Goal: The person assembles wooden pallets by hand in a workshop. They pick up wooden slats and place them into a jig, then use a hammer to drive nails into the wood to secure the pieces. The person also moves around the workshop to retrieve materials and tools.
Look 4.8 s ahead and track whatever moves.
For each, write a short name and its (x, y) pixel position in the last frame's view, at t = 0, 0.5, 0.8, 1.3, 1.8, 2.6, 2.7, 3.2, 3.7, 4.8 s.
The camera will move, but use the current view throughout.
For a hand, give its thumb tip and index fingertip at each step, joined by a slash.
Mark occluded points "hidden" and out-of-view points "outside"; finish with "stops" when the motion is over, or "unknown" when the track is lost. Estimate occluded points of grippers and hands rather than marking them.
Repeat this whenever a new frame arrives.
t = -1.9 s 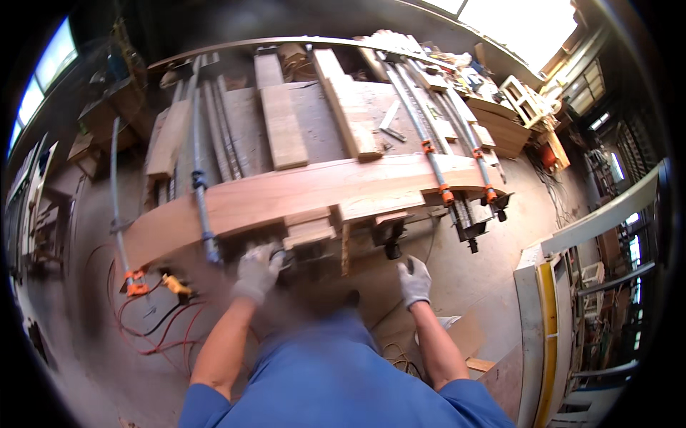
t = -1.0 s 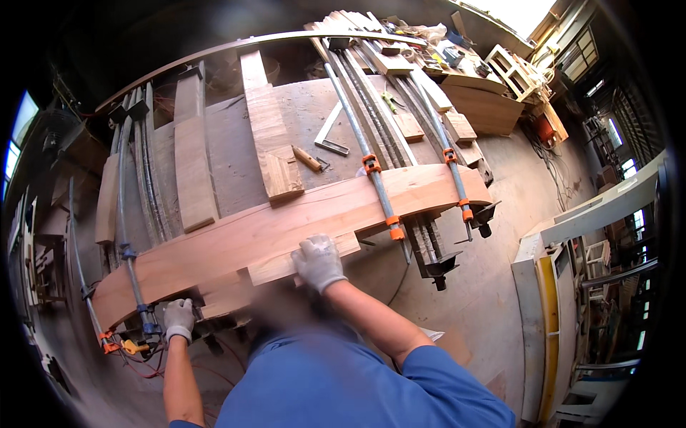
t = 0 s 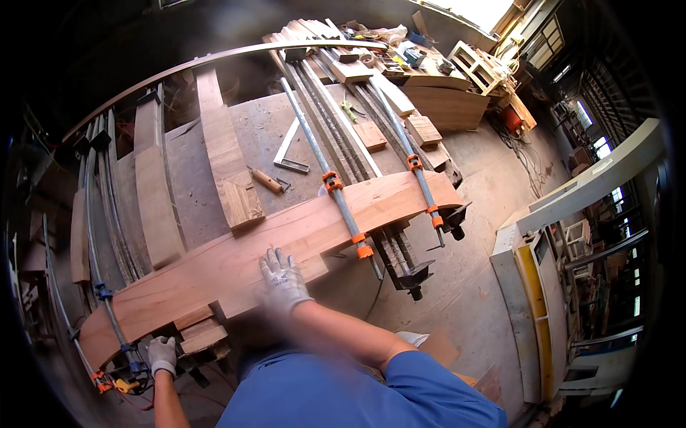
left hand: (171, 339)/(168, 344) (172, 339)/(167, 343) (175, 341)/(171, 343) (176, 337)/(173, 342) (177, 337)/(175, 341) (177, 337)/(175, 341) (177, 336)/(175, 340) (174, 333)/(173, 336) (172, 337)/(171, 343) (266, 426)/outside
right hand: (258, 290)/(265, 257) (260, 289)/(267, 260) (261, 289)/(268, 259) (269, 287)/(273, 261) (272, 285)/(275, 260) (274, 283)/(276, 258) (275, 283)/(277, 258) (277, 283)/(278, 259) (323, 261)/(335, 240) (367, 274)/(366, 275)

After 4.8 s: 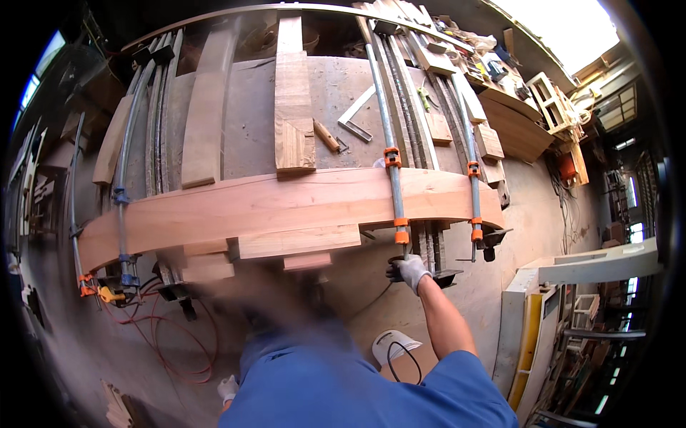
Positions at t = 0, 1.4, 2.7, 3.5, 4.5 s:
small black hand tool: (394, 270) (249, 313) (190, 331) (181, 394) (163, 409)
left hand: (234, 376)/(230, 378) (251, 413)/(254, 412) (278, 402)/(282, 398) (284, 418)/(286, 420) outside
right hand: (391, 260)/(390, 261) (235, 316)/(241, 314) (188, 340)/(192, 334) (182, 402)/(184, 395) (166, 415)/(166, 410)

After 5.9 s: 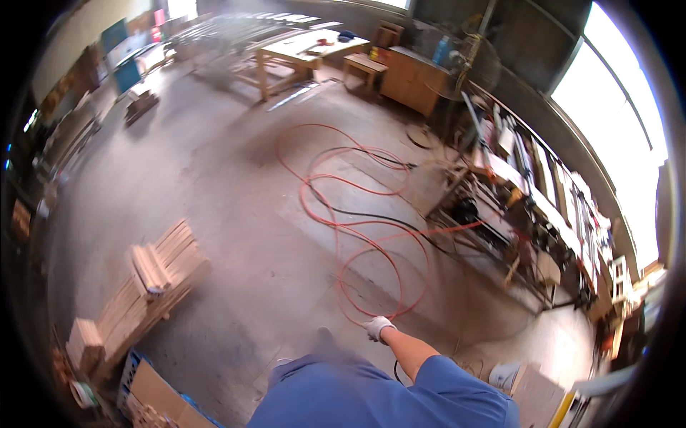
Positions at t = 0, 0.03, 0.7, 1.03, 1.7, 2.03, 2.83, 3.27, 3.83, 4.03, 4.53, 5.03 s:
small black hand tool: (372, 336) (376, 338) hidden hidden hidden hidden hidden hidden hidden (356, 311) (335, 324) (314, 337)
left hand: (262, 399)/(261, 398) (258, 396)/(258, 394) (246, 334)/(246, 335) (240, 340)/(238, 337) (250, 337)/(249, 337) (250, 343)/(250, 343) (253, 351)/(253, 351) (266, 353)/(264, 351) (262, 384)/(260, 385) (287, 398)/(286, 398) (351, 409)/(350, 409) (320, 415)/(321, 414)
right hand: (362, 328)/(366, 336) (367, 329)/(371, 337) (346, 381)/(349, 385) (347, 378)/(350, 382) (353, 369)/(357, 373) (355, 369)/(358, 373) (357, 367)/(359, 369) (371, 366)/(372, 366) (354, 323)/(356, 320) (341, 307)/(346, 310) (343, 316)/(347, 313) (310, 340)/(315, 338)

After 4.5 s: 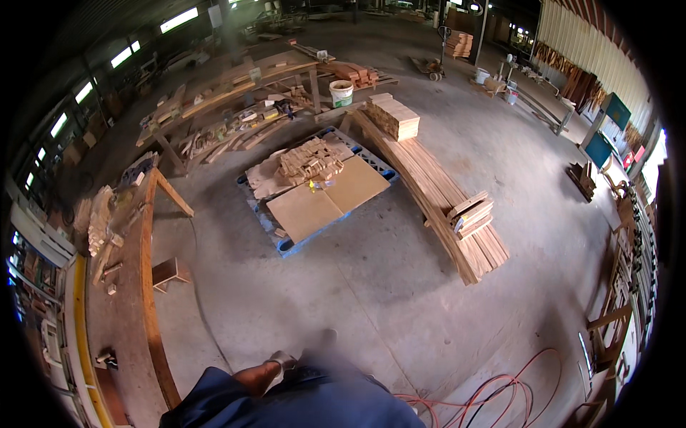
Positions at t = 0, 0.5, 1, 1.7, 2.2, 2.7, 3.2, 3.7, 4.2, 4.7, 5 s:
small black hand tool: (397, 392) (395, 371) (399, 367) (417, 386) (402, 383) (392, 386) (391, 385) (391, 383) (393, 385) hidden hidden
left hand: (295, 364)/(294, 363) (302, 335)/(301, 336) (295, 348)/(292, 348) (305, 356)/(302, 357) (299, 353)/(298, 353) (296, 345)/(296, 346) (295, 344)/(295, 344) (297, 346)/(294, 345) (298, 345)/(295, 344) (292, 336)/(292, 337) (291, 335)/(292, 336)
right hand: (399, 399)/(399, 403) (393, 368)/(392, 371) (392, 360)/(397, 367) (405, 380)/(405, 384) (398, 376)/(396, 381) (388, 377)/(389, 385) (385, 379)/(388, 384) (386, 377)/(389, 383) (388, 377)/(388, 382) (388, 373)/(386, 379) (384, 378)/(384, 383)

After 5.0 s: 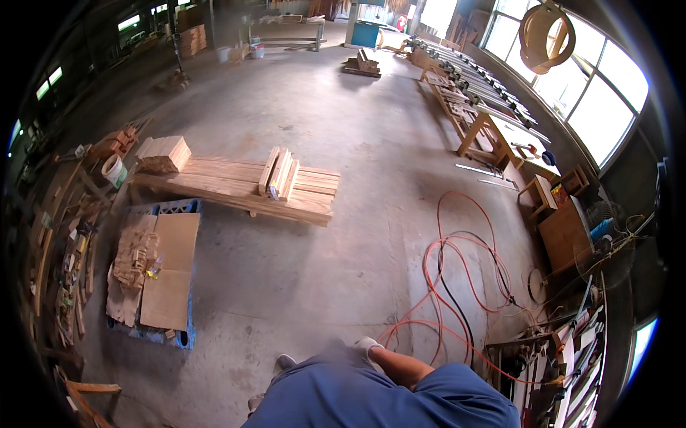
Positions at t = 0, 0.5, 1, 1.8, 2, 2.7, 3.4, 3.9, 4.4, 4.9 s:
small black hand tool: hidden hidden (370, 351) (367, 333) (367, 329) hidden hidden (351, 304) (326, 320) (360, 315)
left hand: (265, 393)/(266, 392) (264, 391)/(265, 390) (274, 390)/(275, 391) (292, 386)/(292, 390) (291, 392)/(291, 394) (293, 393)/(293, 396) (295, 395)/(295, 396) (299, 396)/(302, 399) (313, 407)/(314, 409) (293, 402)/(293, 401)
right hand: (348, 348)/(354, 350) (349, 350)/(356, 352) (359, 355)/(359, 350) (358, 334)/(364, 335) (363, 337)/(368, 337) (356, 328)/(361, 327) (354, 328)/(358, 330) (335, 325)/(341, 324) (319, 327)/(331, 326) (351, 322)/(354, 325)

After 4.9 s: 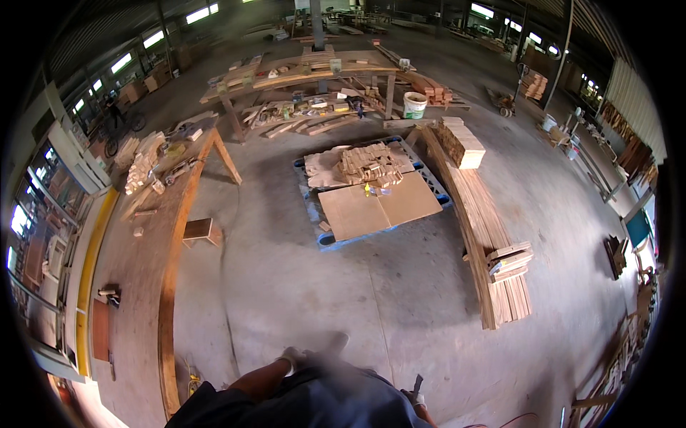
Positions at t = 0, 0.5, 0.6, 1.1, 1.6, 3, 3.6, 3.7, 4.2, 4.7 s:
small black hand tool: (413, 394) (409, 410) (409, 410) (411, 411) (420, 382) outside hidden hidden hidden (536, 372)
left hand: (305, 355)/(304, 354) (310, 359)/(307, 360) (311, 359)/(309, 360) (309, 371)/(305, 370) (326, 347)/(323, 349) (408, 354)/(402, 352) (466, 335)/(461, 336) (469, 333)/(463, 331) (444, 352)/(436, 352) (468, 374)/(465, 376)
right hand: (403, 388)/(401, 392) (399, 400)/(399, 402) (400, 402)/(401, 406) (402, 401)/(399, 408) (421, 371)/(415, 381) (453, 424)/(449, 426) (492, 381)/(486, 386) (494, 381)/(489, 387) (515, 380)/(513, 385) (534, 363)/(536, 365)

